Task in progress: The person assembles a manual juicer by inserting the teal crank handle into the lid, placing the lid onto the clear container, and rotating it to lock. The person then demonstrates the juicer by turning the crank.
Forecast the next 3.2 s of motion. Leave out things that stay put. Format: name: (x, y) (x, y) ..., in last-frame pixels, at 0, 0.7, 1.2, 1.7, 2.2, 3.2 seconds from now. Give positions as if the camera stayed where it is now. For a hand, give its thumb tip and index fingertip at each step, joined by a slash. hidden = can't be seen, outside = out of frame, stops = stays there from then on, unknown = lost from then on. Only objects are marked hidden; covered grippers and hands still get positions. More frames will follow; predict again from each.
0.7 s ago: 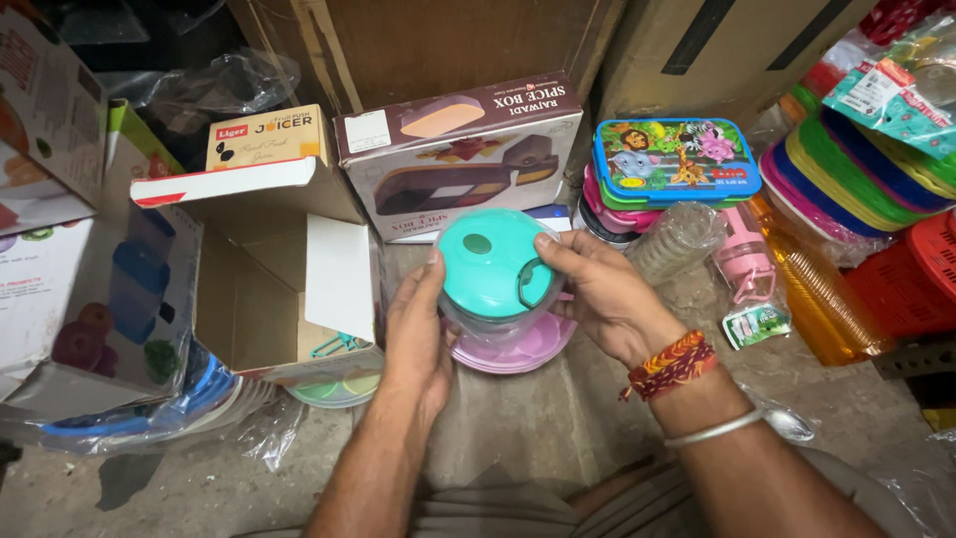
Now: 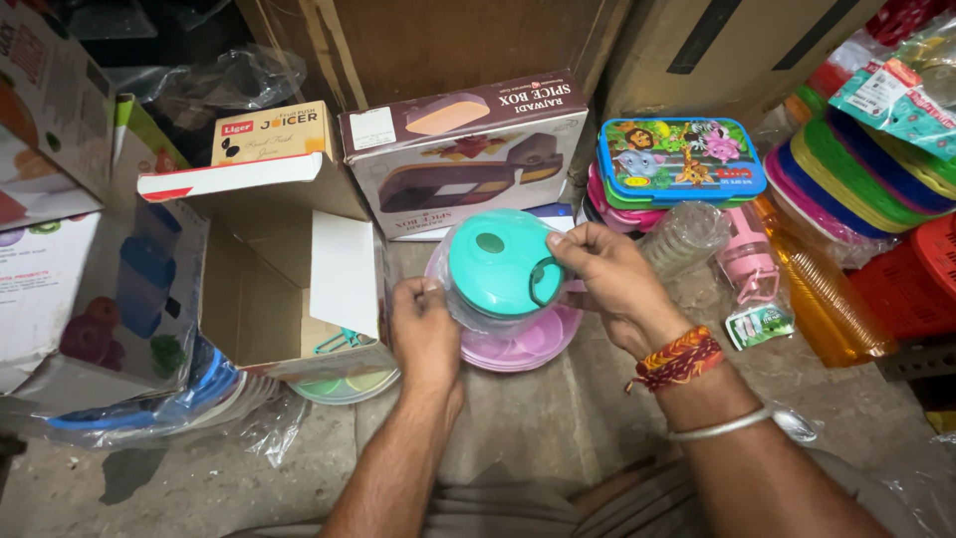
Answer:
clear juicer container with teal lid: (502, 269) (506, 274) (492, 271) (499, 256) (513, 268) (503, 294)
clear plastic bag: (481, 315) (506, 262) (524, 266) (532, 278) (548, 265) (497, 284)
left hand: (434, 283)/(437, 287) (450, 264)/(437, 249) (437, 236)/(439, 218) (508, 259)/(519, 229) (513, 288)/(512, 212) (509, 266)/(505, 277)
right hand: (554, 239)/(561, 252) (581, 209)/(583, 223) (611, 214)/(597, 204) (546, 318)/(542, 226) (561, 269)/(557, 260) (512, 351)/(519, 217)

